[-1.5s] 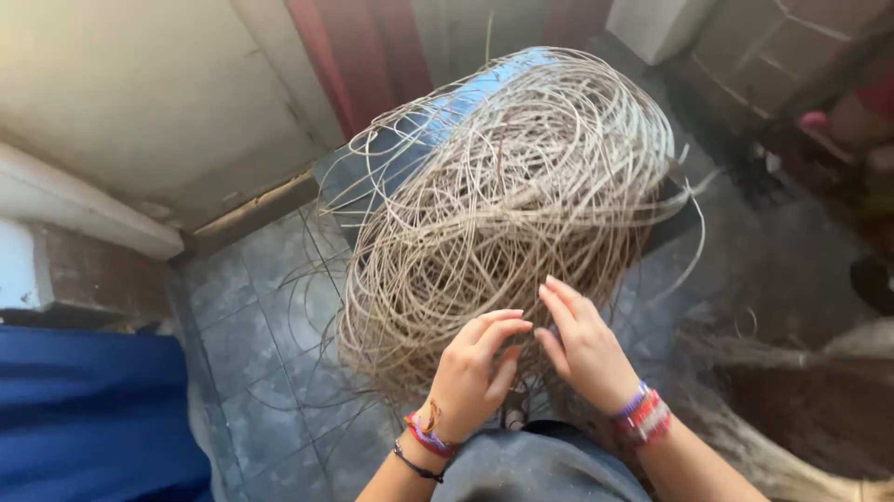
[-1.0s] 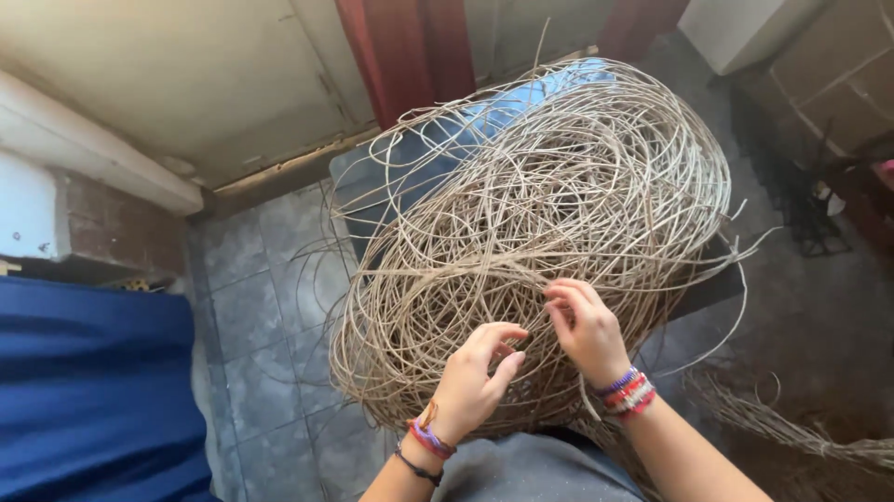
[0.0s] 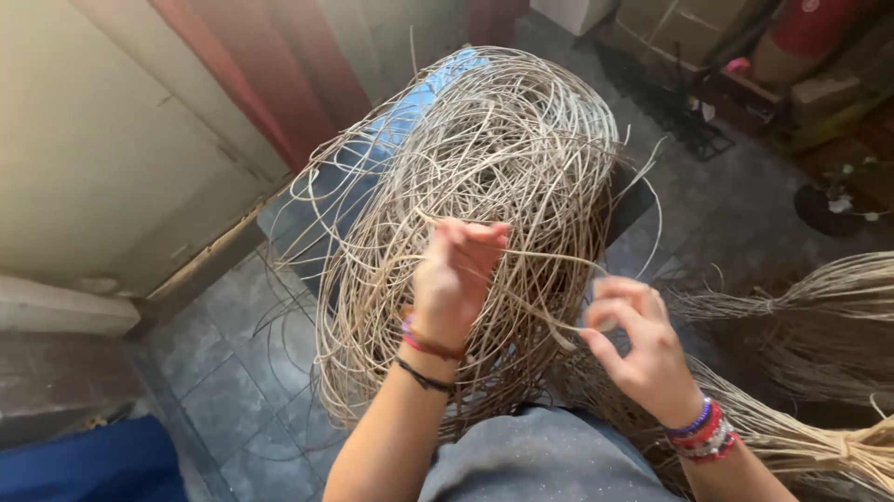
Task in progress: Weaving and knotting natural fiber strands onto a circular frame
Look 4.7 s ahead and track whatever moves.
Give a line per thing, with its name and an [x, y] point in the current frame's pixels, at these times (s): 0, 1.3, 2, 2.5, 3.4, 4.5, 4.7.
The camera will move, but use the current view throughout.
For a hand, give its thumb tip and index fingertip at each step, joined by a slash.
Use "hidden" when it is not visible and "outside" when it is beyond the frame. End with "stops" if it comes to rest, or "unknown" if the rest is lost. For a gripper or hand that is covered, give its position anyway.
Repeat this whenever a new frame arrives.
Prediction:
long tan fiber strand: [566, 258] [533, 251] [581, 203] [594, 363] [589, 462] [584, 486] outside
left hand: [442, 220]/[468, 241] [493, 216]/[507, 205] [458, 214]/[469, 224] [609, 344]/[587, 356] [524, 409]/[528, 429] [510, 353]/[534, 384] [539, 366]/[544, 400]
right hand: [587, 332]/[590, 328] [548, 266]/[537, 277] [618, 245]/[592, 254] [557, 268]/[542, 283] [609, 396]/[592, 408] [594, 420]/[574, 428] [623, 455]/[596, 461]

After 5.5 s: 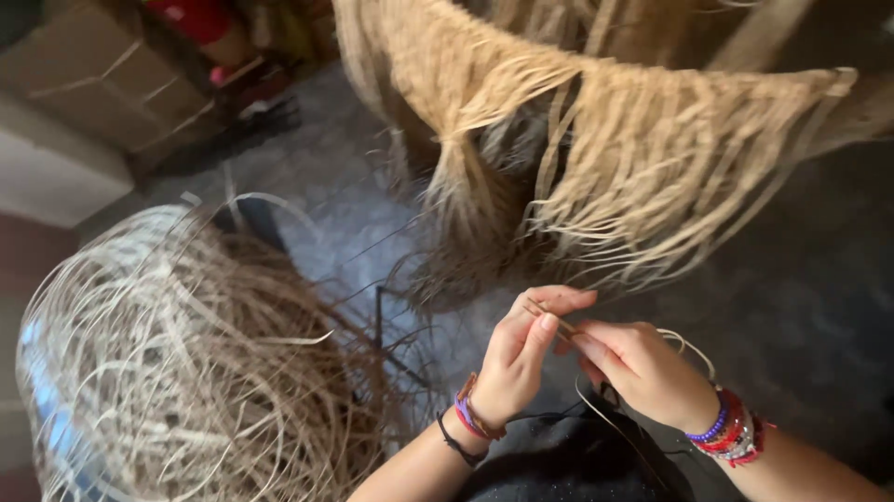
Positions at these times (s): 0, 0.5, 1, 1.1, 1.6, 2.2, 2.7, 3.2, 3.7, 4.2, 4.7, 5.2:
long tan fiber strand: [677, 339] outside outside outside [877, 228] [866, 182] [882, 174] [871, 179] [847, 146] [840, 145] outside [848, 97]
left hand: [551, 318]/[589, 299] [779, 339]/[773, 247] [695, 258]/[679, 275] [685, 267]/[687, 279] [741, 243]/[716, 254] [793, 221]/[771, 210] [862, 232]/[825, 232] [869, 214]/[854, 218] [826, 154]/[808, 169] [798, 153]/[790, 169] outside/[879, 89] [819, 124]/[799, 122]
right hand: [577, 338]/[577, 365] [782, 332]/[773, 353] outside outside outside outside outside outside outside outside/[879, 135] outside [892, 80]/[885, 41]

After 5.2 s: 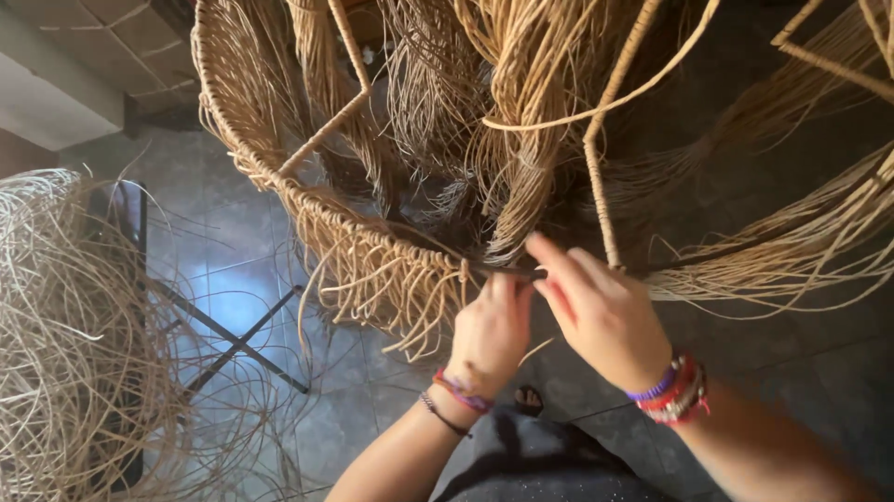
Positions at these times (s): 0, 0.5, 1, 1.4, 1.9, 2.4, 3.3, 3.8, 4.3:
long tan fiber strand: [534, 276] [555, 287] [551, 289] [541, 310] [555, 311] [555, 310] [532, 305] [524, 304] [522, 307]
left hand: [532, 289]/[521, 280] [555, 314]/[557, 309] [549, 386]/[554, 369] [530, 353]/[538, 344] [545, 357]/[561, 322] [573, 351]/[580, 369] [536, 350]/[537, 361] [539, 341]/[528, 346] [519, 372]/[498, 379]
right hand: [543, 278]/[529, 240] [557, 335]/[571, 336] [564, 314]/[553, 322] [552, 326]/[540, 327] [567, 318]/[562, 312] [577, 311]/[562, 305] [541, 316]/[534, 312] stops

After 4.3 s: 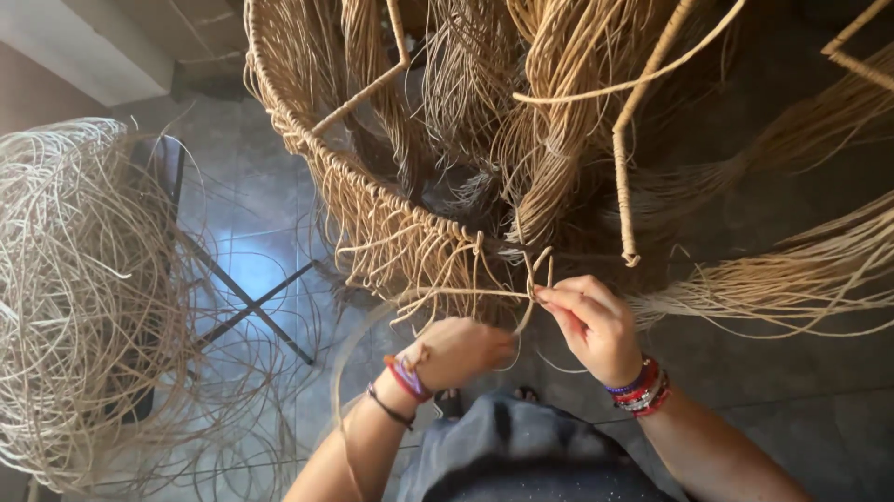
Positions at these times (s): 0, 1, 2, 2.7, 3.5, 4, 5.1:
long tan fiber strand: [529, 293] [525, 295] [513, 282] [468, 273] hidden hidden hidden
left hand: [519, 357]/[498, 362] [468, 208]/[479, 269] [509, 334]/[519, 368] [483, 318]/[478, 328] [116, 411]/[134, 399] outside outside
right hand: [545, 298]/[537, 295] [541, 308]/[537, 303] [518, 341]/[509, 317] [508, 271]/[566, 287] [189, 432]/[155, 400] [44, 349]/[4, 329] [3, 242]/outside

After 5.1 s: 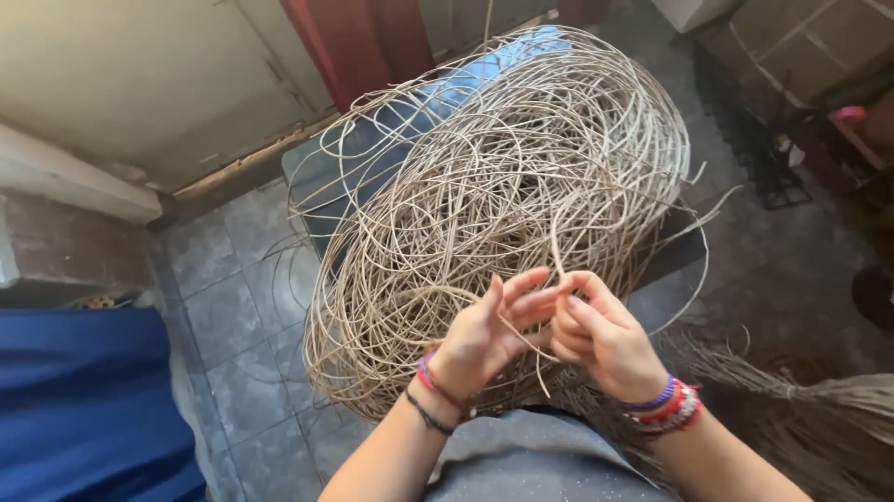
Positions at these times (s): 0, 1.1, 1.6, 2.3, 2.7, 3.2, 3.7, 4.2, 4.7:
long tan fiber strand: [559, 272] [558, 338] [566, 338] [585, 339] [579, 336] [542, 316] [580, 352] [544, 485] outside
left hand: [499, 277]/[550, 275] [560, 305]/[575, 335] [524, 299]/[534, 311] [569, 326]/[576, 330] [549, 311]/[568, 332] [498, 287]/[521, 302] [454, 281]/[480, 301] [477, 382]/[492, 417] outside
right hand: [564, 302]/[558, 298] [574, 351]/[559, 347] [618, 348]/[597, 351] [605, 338]/[579, 329] [619, 334]/[589, 325] [566, 311]/[552, 307] [612, 342]/[593, 352] [552, 481]/[529, 483] outside

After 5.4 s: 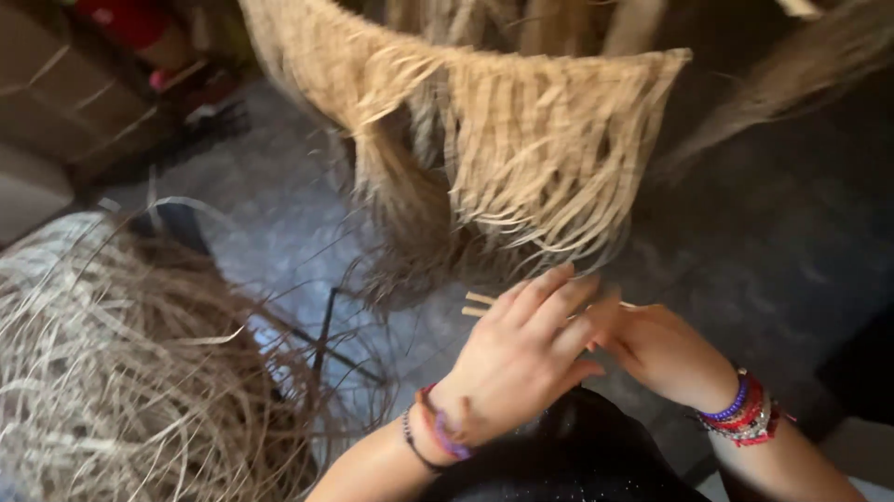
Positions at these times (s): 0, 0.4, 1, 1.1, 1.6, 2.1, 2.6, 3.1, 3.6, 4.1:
long tan fiber strand: [622, 307] [721, 276] [744, 238] [719, 240] [709, 199] [736, 160] [736, 151] [738, 148] [745, 113] [688, 58]
left hand: [599, 357]/[591, 309] [562, 282]/[578, 264] [644, 270]/[621, 278] [697, 274]/[683, 257] [731, 222]/[692, 163] [754, 185]/[724, 142] [749, 167]/[720, 139] [745, 153]/[724, 172] [738, 130]/[722, 140] [702, 116]/[680, 69]
right hand: [588, 336]/[590, 343] [786, 297]/[776, 304] [793, 244]/[795, 248] [753, 245]/[762, 247] [740, 197]/[752, 199] [744, 162]/[752, 164] [751, 148]/[753, 152] [748, 145]/[757, 144] [771, 101]/[765, 103] [723, 42]/[721, 43]

